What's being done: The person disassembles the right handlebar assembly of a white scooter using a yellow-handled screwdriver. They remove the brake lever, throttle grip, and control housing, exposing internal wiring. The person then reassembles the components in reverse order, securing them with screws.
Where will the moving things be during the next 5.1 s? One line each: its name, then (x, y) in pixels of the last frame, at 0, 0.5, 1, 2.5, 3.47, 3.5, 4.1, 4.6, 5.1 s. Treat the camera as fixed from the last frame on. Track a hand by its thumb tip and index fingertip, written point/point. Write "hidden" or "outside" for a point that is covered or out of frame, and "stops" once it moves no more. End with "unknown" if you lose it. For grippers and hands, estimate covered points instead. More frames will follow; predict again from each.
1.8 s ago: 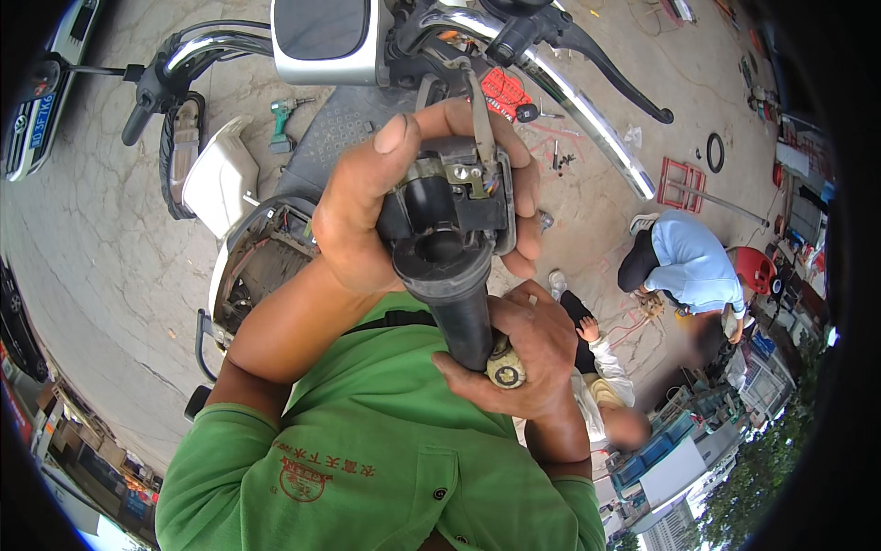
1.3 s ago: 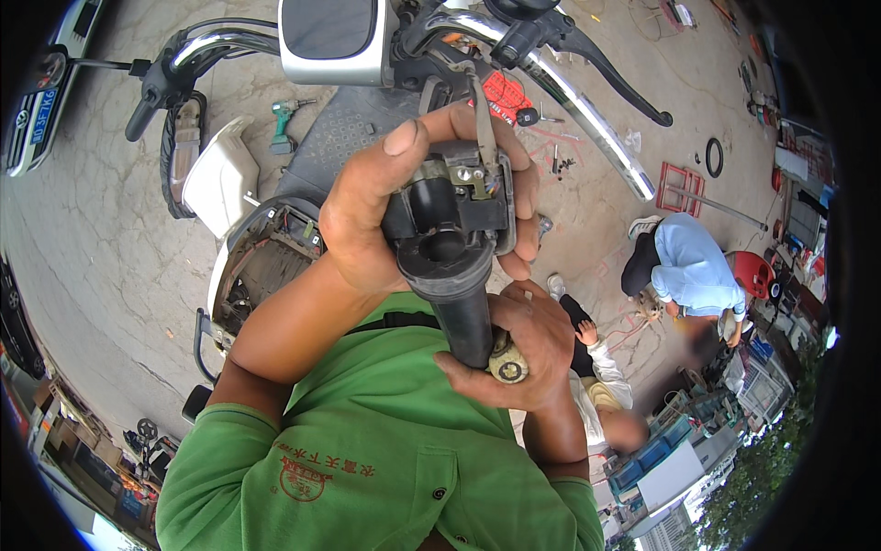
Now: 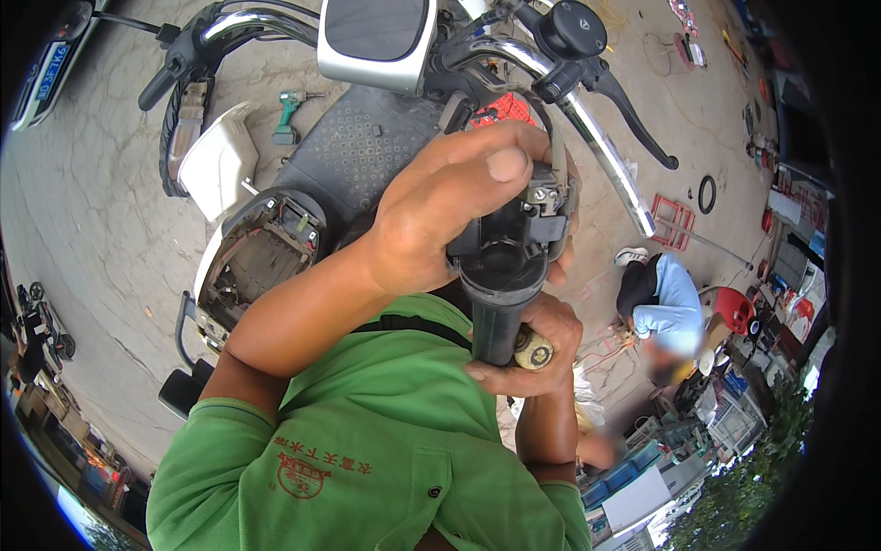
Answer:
black throttle grip with switch housing: (504, 269) (512, 256) (485, 247) (493, 247) (483, 226) stops
yellow-handled screwdriver: (531, 350) (531, 336) (518, 345) (530, 295) (522, 282) (522, 283) (523, 277) stops
left hand: (509, 137)/(561, 185) (520, 126)/(563, 169) (459, 112)/(550, 159) (495, 149)/(544, 164) (480, 109)/(542, 137) (477, 107)/(540, 136) (482, 118)/(538, 139) (489, 108)/(543, 132) (450, 75)/(545, 123)
right hand: (466, 371)/(490, 323) (475, 348)/(493, 306) (464, 334)/(496, 303) (468, 273)/(508, 258) (455, 255)/(506, 242) (452, 256)/(507, 242) (448, 259)/(501, 242) (450, 252)/(502, 238) (452, 245)/(504, 235)

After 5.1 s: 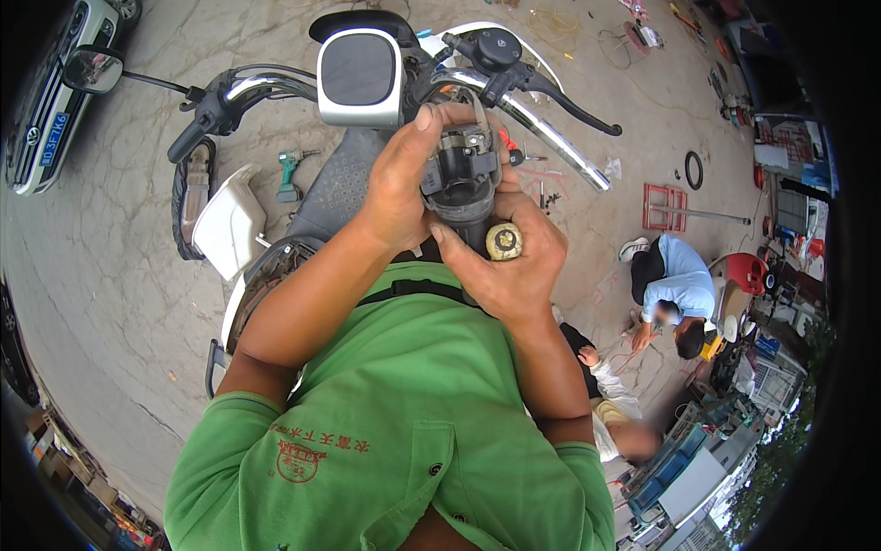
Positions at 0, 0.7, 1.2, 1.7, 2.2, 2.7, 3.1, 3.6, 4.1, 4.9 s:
black throttle grip with switch housing: (461, 201) (443, 210) (440, 216) (438, 218) (420, 215) (417, 220) (411, 221) (414, 223) (406, 220) (414, 227)
yellow-handled screwdriver: (504, 241) (598, 287) (698, 303) (665, 261) (634, 254) (622, 259) (617, 248) (620, 254) (618, 243) (624, 245)
left hand: (412, 101)/(490, 123) (365, 116)/(471, 129) (362, 124)/(467, 135) (366, 138)/(453, 137) (362, 148)/(432, 134) (358, 149)/(429, 143) (345, 146)/(423, 145) (345, 150)/(427, 145) (341, 146)/(421, 144) (354, 152)/(427, 149)
right hand: (443, 229)/(480, 213) (687, 345)/(654, 291) unknown

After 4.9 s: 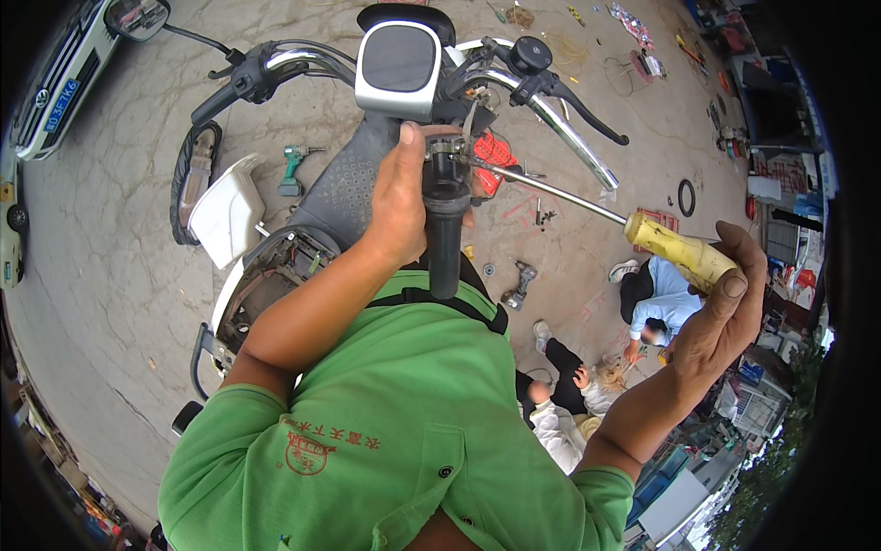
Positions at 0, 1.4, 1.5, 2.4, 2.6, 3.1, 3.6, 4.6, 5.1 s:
black throttle grip with switch housing: (446, 202) (445, 200) (447, 201) (454, 201) (457, 202) (463, 207) stops
yellow-handled screwdriver: (636, 229) (637, 238) (638, 238) (642, 247) (641, 249) (645, 261) (646, 254) (646, 252) (690, 281)
left hand: (403, 122)/(461, 135) (403, 121)/(462, 135) (403, 121)/(462, 135) (416, 121)/(469, 136) (418, 122)/(470, 135) (428, 128)/(478, 140) (425, 125)/(481, 145) (412, 125)/(474, 144) (412, 126)/(482, 148)
right hand: (700, 274)/(731, 234) (694, 312)/(750, 245) (690, 316)/(744, 241) (704, 305)/(740, 262) (695, 330)/(743, 258) (706, 323)/(743, 277) (699, 314)/(745, 262) (686, 315)/(737, 278) (739, 329)/(765, 298)

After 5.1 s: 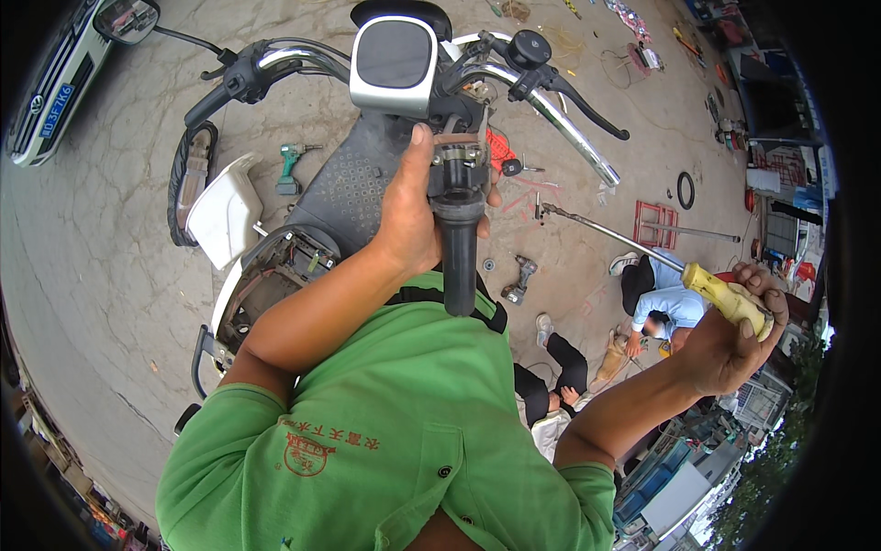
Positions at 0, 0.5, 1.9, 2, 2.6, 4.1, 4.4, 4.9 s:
black throttle grip with switch housing: (458, 211) (480, 222) (465, 227) (465, 228) (441, 227) (449, 237) (466, 246) (486, 262)
yellow-handled screwdriver: (692, 277) (532, 212) (549, 214) (538, 229) (545, 223) (446, 202) (525, 227) (518, 256)
left hand: (406, 124)/(479, 144) (445, 146)/(495, 154) (407, 148)/(482, 161) (409, 152)/(480, 158) (392, 149)/(460, 167) (432, 184)/(478, 194) (415, 197)/(469, 191) (445, 218)/(470, 199)
right hand: (742, 326)/(768, 294) (498, 190)/(510, 184) (515, 204)/(513, 196) (502, 220)/(501, 205) (520, 209)/(518, 196) (432, 203)/(431, 198) (497, 221)/(499, 213) (483, 272)/(488, 247)

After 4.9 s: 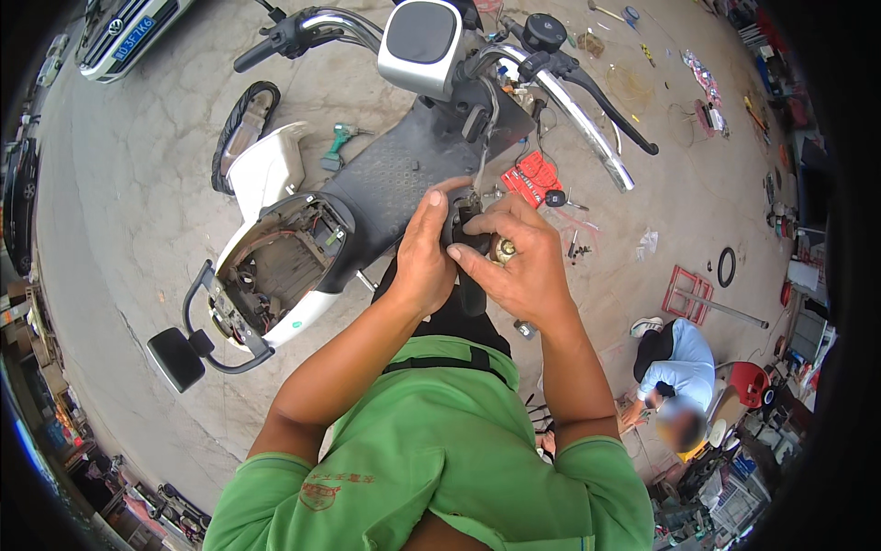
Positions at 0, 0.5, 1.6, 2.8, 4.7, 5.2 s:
black throttle grip with switch housing: (468, 248) (453, 256) (416, 244) (417, 244) (438, 240) (437, 253)
yellow-handled screwdriver: (504, 249) (488, 243) (463, 232) (466, 231) (458, 262) (480, 238)
left hand: (432, 189)/(469, 182) (420, 196)/(459, 191) (406, 186)/(422, 179) (389, 181)/(422, 181) (412, 191)/(442, 181) (409, 180)/(448, 182)
right hand: (460, 255)/(473, 231) (452, 252)/(456, 233) (426, 245)/(436, 198) (438, 230)/(437, 210) (448, 236)/(455, 237) (449, 232)/(456, 220)

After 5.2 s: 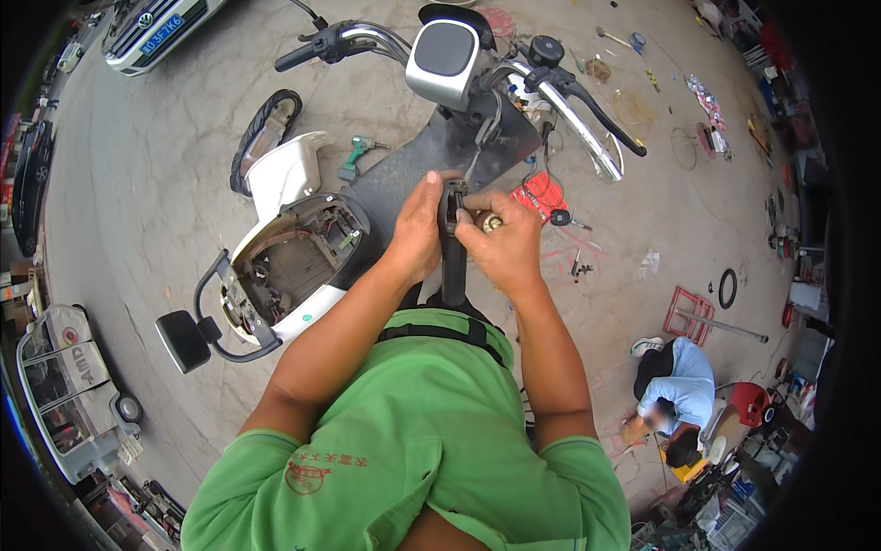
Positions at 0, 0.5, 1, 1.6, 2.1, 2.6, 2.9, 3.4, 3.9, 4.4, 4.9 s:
black throttle grip with switch housing: (452, 237) (449, 240) (442, 236) (444, 236) (474, 230) (483, 225) (482, 224) (482, 224) (487, 223) (500, 225) (502, 225)
yellow-handled screwdriver: (490, 223) (495, 217) (478, 220) (510, 229) (497, 274) (507, 271) (507, 269) (509, 269) (514, 268) (523, 275) (525, 276)
left hand: (430, 171)/(463, 177) (443, 188)/(466, 176) (429, 211)/(450, 179) (431, 201)/(450, 183) (455, 205)/(479, 173) (438, 203)/(468, 181) (441, 204)/(465, 181) (440, 210)/(462, 181) (445, 207)/(467, 181) (455, 201)/(476, 173) (457, 204)/(481, 173)
right hand: (463, 216)/(470, 207) (461, 212)/(467, 202) (447, 215)/(455, 199) (475, 221)/(483, 200) (459, 279)/(468, 256) (465, 275)/(484, 255) (463, 272)/(483, 257) (467, 275)/(482, 257) (471, 276)/(490, 261) (479, 292)/(503, 267) (479, 294)/(501, 268)

